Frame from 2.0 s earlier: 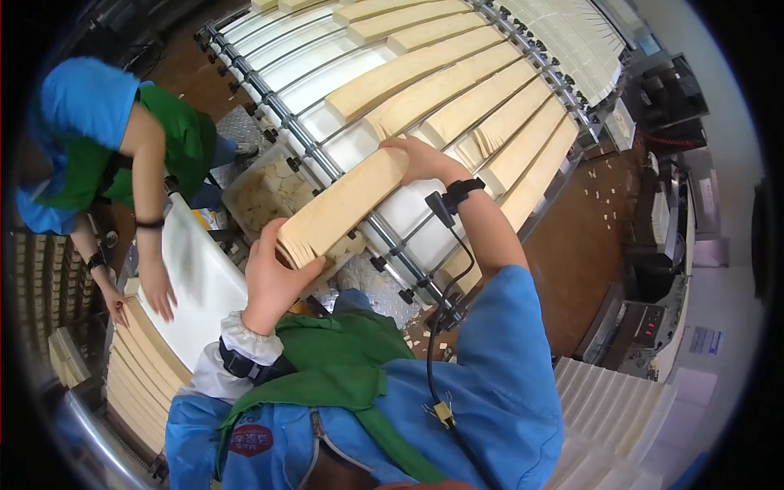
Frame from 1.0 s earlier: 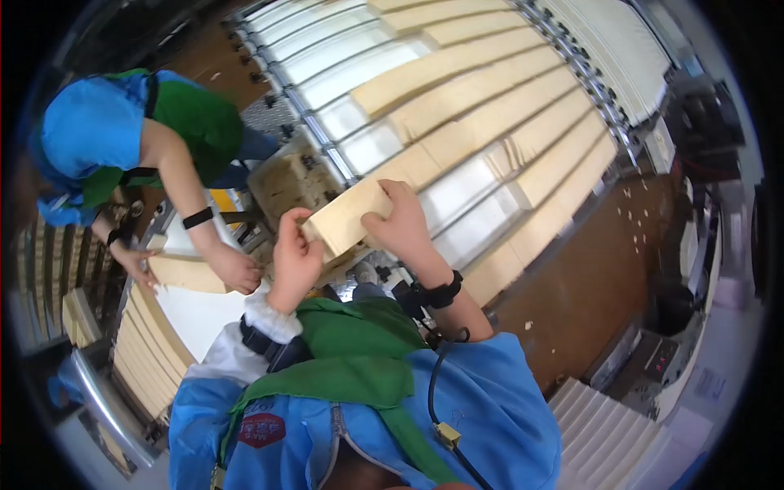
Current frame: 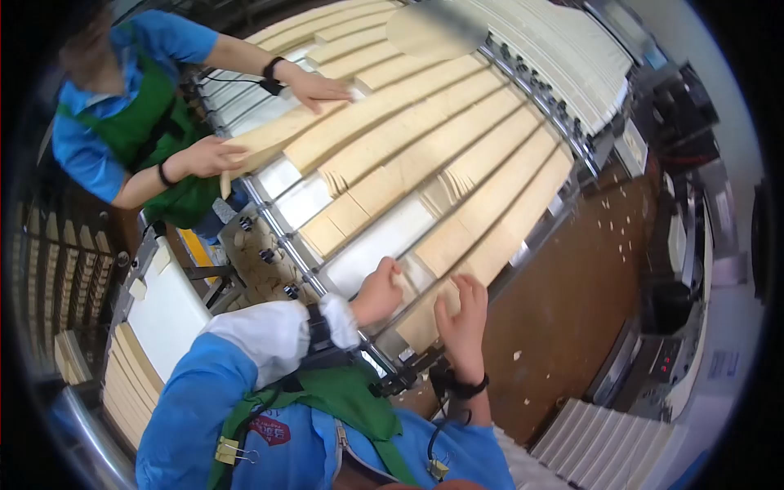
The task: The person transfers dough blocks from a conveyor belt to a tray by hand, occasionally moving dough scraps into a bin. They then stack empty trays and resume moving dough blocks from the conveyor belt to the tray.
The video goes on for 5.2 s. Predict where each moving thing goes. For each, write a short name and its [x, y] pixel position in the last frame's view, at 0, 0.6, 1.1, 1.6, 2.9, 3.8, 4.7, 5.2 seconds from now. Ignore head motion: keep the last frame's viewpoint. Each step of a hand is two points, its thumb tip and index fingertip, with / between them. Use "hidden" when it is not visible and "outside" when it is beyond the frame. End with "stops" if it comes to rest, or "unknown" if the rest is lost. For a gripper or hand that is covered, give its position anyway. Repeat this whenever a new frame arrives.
thin dough scrap: [402, 283] [249, 350] [194, 367] [198, 370] hidden hidden hidden hidden
left hand: [394, 284]/[394, 269] [249, 355]/[253, 345] [198, 375]/[200, 365] [204, 375]/[206, 371] [195, 372]/[197, 364] [191, 369]/[195, 360] [192, 401]/[191, 402] [176, 408]/[171, 399]
right hand: [439, 299]/[455, 276] [255, 361]/[252, 350] [191, 371]/[189, 358] [192, 378]/[187, 371] [260, 334]/[263, 314] [298, 354]/[304, 350] [139, 373]/[132, 363] [130, 346]/[122, 325]

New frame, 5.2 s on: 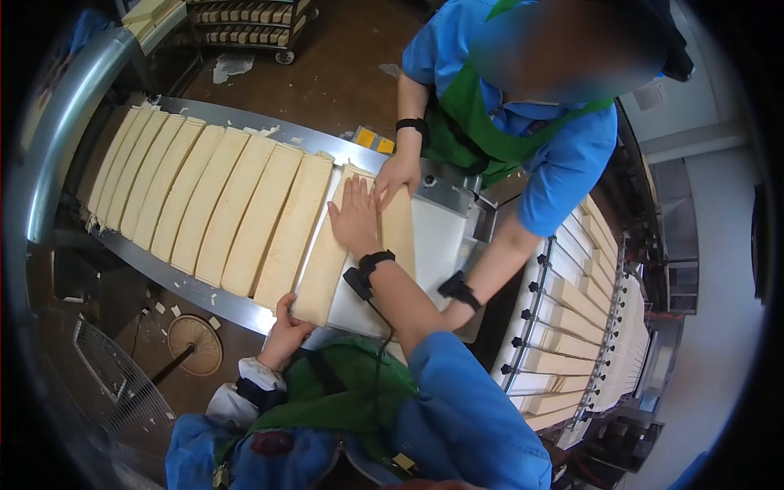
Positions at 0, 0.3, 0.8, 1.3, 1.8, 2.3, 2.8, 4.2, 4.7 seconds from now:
long pale dough block: [326, 251] [336, 250] [398, 266] [469, 316] [545, 392] [545, 390] [550, 388] [555, 389] [560, 382]
left hand: [313, 326]/[295, 296] [316, 322]/[300, 290] [349, 317]/[338, 279] [388, 319]/[393, 285] [524, 403]/[527, 384] [528, 396]/[531, 379] [528, 392]/[533, 376] [526, 386]/[529, 380] [395, 317]/[381, 301]
right hand: [329, 203]/[351, 178] [335, 187]/[350, 174] [408, 219]/[428, 211] [477, 316]/[484, 299] [539, 394]/[549, 378] [561, 368]/[560, 380] [565, 376]/[571, 384] [531, 380]/[555, 373] [524, 351]/[545, 331]

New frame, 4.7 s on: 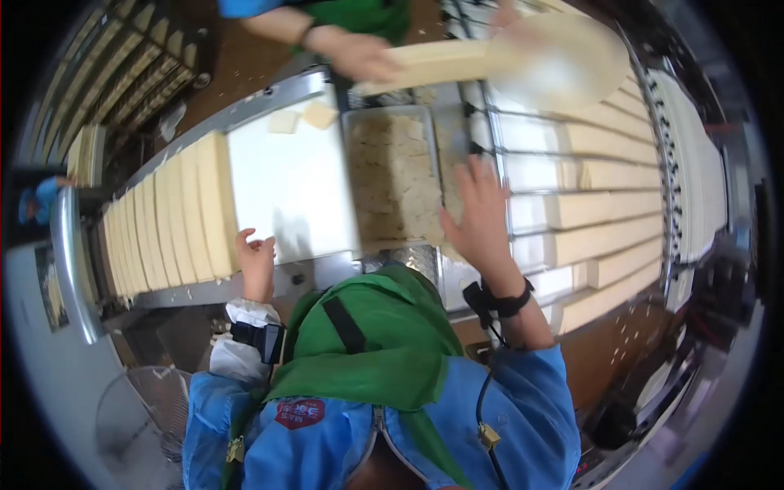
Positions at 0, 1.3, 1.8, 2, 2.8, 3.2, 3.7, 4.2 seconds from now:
long pale dough block: [217, 205] [264, 199] [408, 188] [504, 175] [540, 175] [554, 179] [566, 177] [566, 177]
short stack of dough slices: hidden hidden hidden hidden hidden hidden [505, 166] [548, 212]
thin dough scrap: hidden hidden hidden hidden hidden hidden [476, 160] [451, 176]
left hand: [271, 238]/[253, 230] [256, 258]/[238, 225] [342, 216]/[332, 176] [446, 200]/[439, 152] [506, 194]/[498, 146] [519, 189]/[505, 143] [477, 167]/[479, 156] [444, 177]/[444, 154]
right hand: [447, 211]/[462, 165] [297, 169]/[329, 128] [470, 193]/[473, 163] [538, 184]/[545, 153] [566, 154]/[581, 173] [566, 172]/[584, 183] [511, 182]/[530, 179] [541, 220]/[570, 201]

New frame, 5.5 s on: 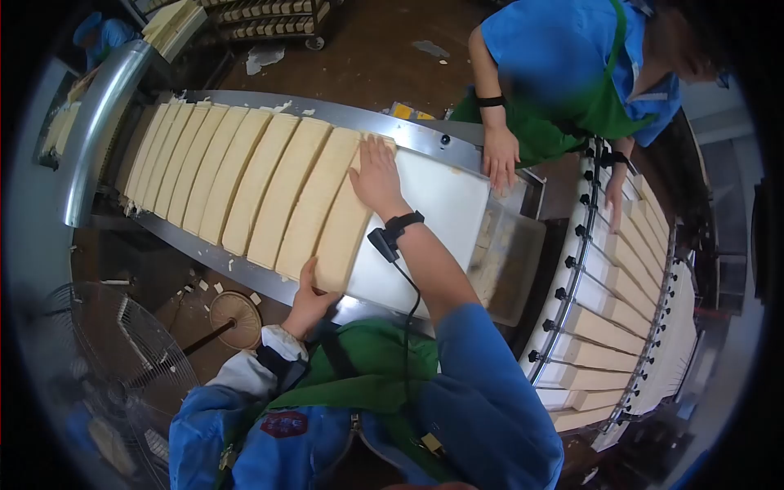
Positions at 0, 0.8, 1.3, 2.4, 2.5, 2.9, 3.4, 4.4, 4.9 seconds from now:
long pale dough block: [348, 220] [418, 254] [540, 369] [568, 418] [572, 423] [587, 422] [587, 412] hidden hidden
long pale dough block: [282, 192] [282, 192] [282, 192] [282, 192] [282, 192] [282, 192] [282, 192] [327, 215] [409, 252]
thin dough scrap: hidden hidden hidden hidden hidden [535, 403] [544, 317] hidden hidden
left hand: [338, 294]/[314, 258] [363, 296]/[361, 251] [473, 356]/[496, 323] [542, 412]/[547, 396] [546, 412]/[550, 394] [531, 399]/[546, 384] [463, 313]/[462, 293] [330, 283]/[319, 255] [354, 289]/[350, 245]
right hand: [353, 171]/[365, 143] [454, 241]/[485, 222] [538, 376]/[559, 360] [581, 395]/[584, 402] [576, 402]/[585, 404] [543, 411]/[562, 399] [527, 372]/[543, 360] [345, 150]/[364, 134] [438, 255]/[465, 218]

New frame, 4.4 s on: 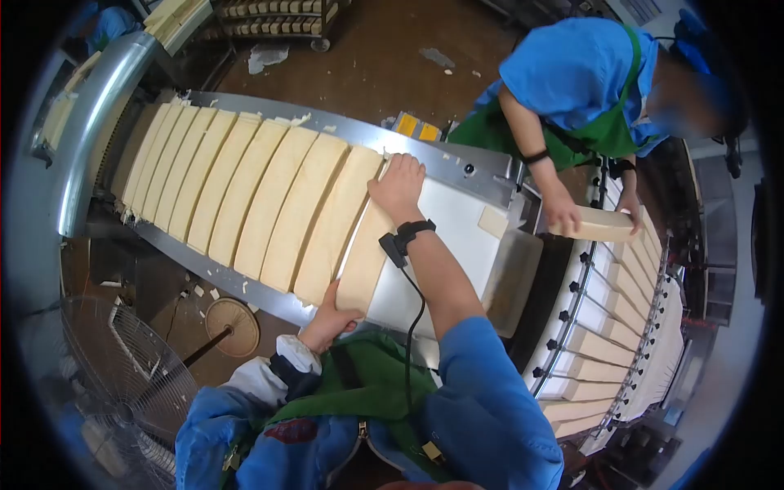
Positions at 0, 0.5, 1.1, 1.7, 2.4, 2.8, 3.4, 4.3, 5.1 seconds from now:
long pale dough block: [366, 251] [428, 283] [571, 313] [594, 314] [604, 323] stops
long pale dough block: [301, 211] [301, 211] [301, 211] [301, 211] [301, 211] [301, 211] [344, 243] [423, 286] [552, 401]
thin dough scrap: hidden hidden hidden [578, 296] [574, 317] hidden hidden hidden hidden
left hand: [362, 314]/[346, 283] [382, 317]/[378, 274] [545, 322]/[556, 292] [594, 313]/[594, 289] [561, 324]/[570, 305] [359, 325]/[347, 310] [333, 306]/[311, 273] [368, 315]/[367, 277] [529, 422]/[543, 396]
right hand: [376, 178]/[395, 161] [461, 284]/[487, 249] [589, 330]/[604, 311] [604, 319]/[610, 316] [588, 316]/[587, 310] [567, 320]/[572, 308] [351, 184]/[367, 155] [453, 296]/[488, 257] [564, 402]/[577, 387]

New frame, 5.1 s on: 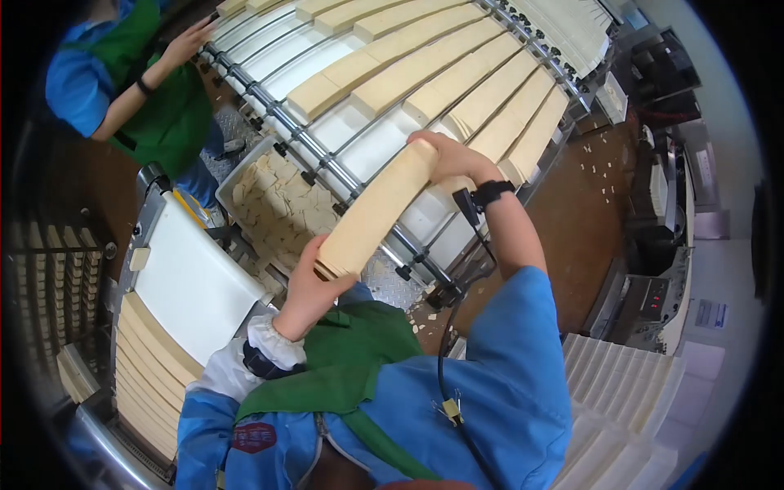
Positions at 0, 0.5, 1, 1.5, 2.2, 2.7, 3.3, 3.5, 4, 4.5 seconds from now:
long pale dough block: [377, 208] [404, 180] [420, 154] stops
long pale dough block: [149, 355] [149, 355] [149, 355] [149, 355] [149, 355] [164, 347] [171, 333] [179, 315] [209, 291] [338, 180]
short stack of dough slices: hidden hidden [370, 208] [432, 211] hidden hidden hidden hidden hidden hidden
thin dough scrap: hidden hidden [344, 223] [279, 236] hidden hidden hidden hidden hidden hidden
left hand: [354, 280]/[332, 237] [376, 220]/[349, 192] [355, 231]/[340, 197] [268, 248]/[242, 223] [224, 327]/[205, 314] [203, 386]/[186, 385] [192, 370]/[185, 366] [202, 361]/[183, 352] [206, 341]/[186, 328] [308, 242]/[280, 208]
right hand: [425, 171]/[412, 142] [405, 204]/[418, 192] [368, 222]/[388, 175] [423, 233]/[444, 194] [364, 209]/[368, 167] [137, 334]/[122, 318] [135, 313]/[128, 291] [147, 280]/[145, 252] [219, 258]/[200, 247] [393, 142]/[369, 114]

